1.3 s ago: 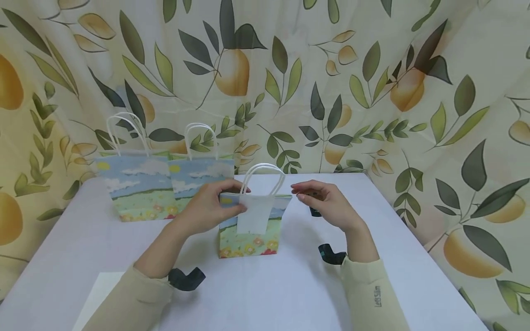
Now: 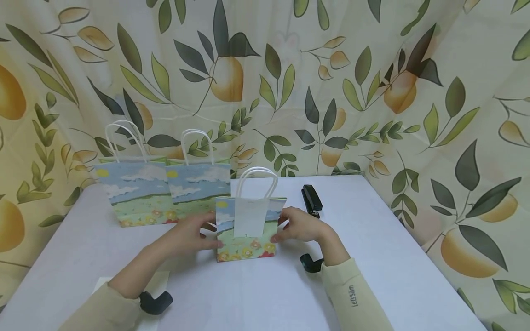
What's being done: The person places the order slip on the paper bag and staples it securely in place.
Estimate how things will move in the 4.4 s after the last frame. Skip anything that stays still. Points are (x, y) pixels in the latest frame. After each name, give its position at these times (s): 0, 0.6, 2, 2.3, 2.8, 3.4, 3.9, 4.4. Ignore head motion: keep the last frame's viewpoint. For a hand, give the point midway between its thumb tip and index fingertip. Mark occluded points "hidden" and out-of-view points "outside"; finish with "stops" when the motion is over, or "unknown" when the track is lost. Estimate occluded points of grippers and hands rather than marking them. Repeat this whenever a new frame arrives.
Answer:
landscape-print paper bag with stapled slip: (248, 229) (262, 215) (275, 191) (273, 191) stops
left hand: (235, 233) (244, 218) (257, 189) (257, 193) (259, 195) (256, 208) (204, 210) (181, 200)
right hand: (278, 231) (291, 221) (301, 193) (299, 195) (302, 193) (308, 188) (277, 196) (248, 198)

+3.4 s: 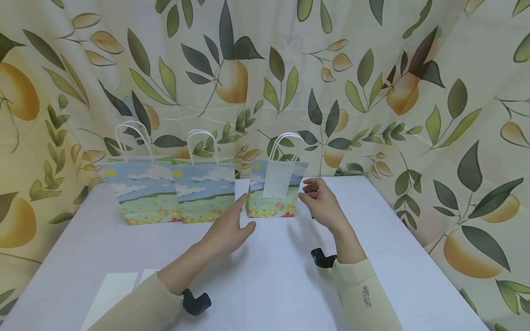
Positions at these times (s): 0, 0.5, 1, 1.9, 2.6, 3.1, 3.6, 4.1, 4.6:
landscape-print paper bag: (205, 192) (205, 192) (205, 192) (210, 198) (228, 216) (239, 224) stops
left hand: (259, 207) (209, 209) (187, 199) (194, 199) (209, 217) (219, 224) (219, 225) (220, 201) (227, 211)
right hand: (310, 188) (280, 196) (251, 197) (249, 205) (269, 223) (280, 233) (282, 236) (279, 210) (264, 199)

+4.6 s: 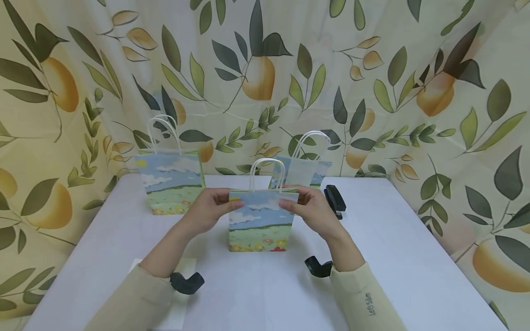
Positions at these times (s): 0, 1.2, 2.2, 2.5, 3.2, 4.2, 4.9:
white paper order slip: (174, 298) (174, 298) (174, 298) (174, 298) (174, 291) (203, 263) (238, 223)
left hand: (251, 207) (232, 209) (197, 254) (186, 265) (183, 266) (200, 241) (232, 210)

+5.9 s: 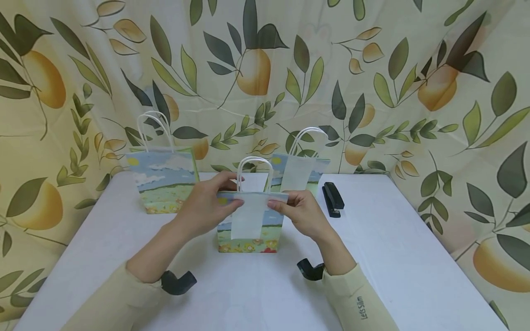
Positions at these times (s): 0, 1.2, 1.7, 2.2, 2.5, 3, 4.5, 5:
left hand: (253, 192) (256, 203) stops
right hand: (276, 200) (276, 200) (276, 201) (299, 185) (335, 172) (348, 179) (342, 197) (346, 194)

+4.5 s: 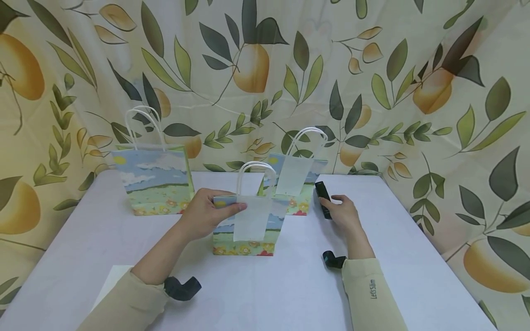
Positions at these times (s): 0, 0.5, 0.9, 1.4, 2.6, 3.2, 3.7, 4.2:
black stapler: (324, 200) (328, 199) (337, 181) (350, 162) (313, 176) (302, 189) (282, 191) (272, 187)
right hand: (338, 198) (341, 195) (350, 180) (360, 162) (314, 182) (300, 197) (282, 196) (280, 190)

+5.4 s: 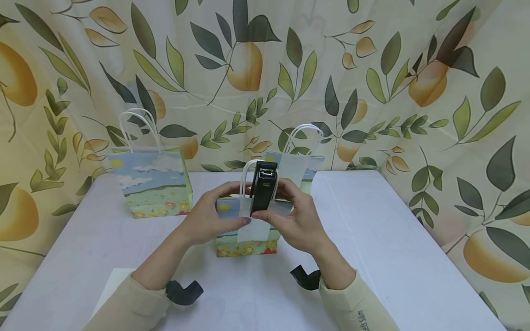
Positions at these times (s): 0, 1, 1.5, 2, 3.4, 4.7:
black stapler: (263, 188) (263, 187) (263, 187) (263, 187) (262, 187) (283, 182)
right hand: (268, 199) (267, 198) (267, 198) (268, 198) (267, 198) (284, 186)

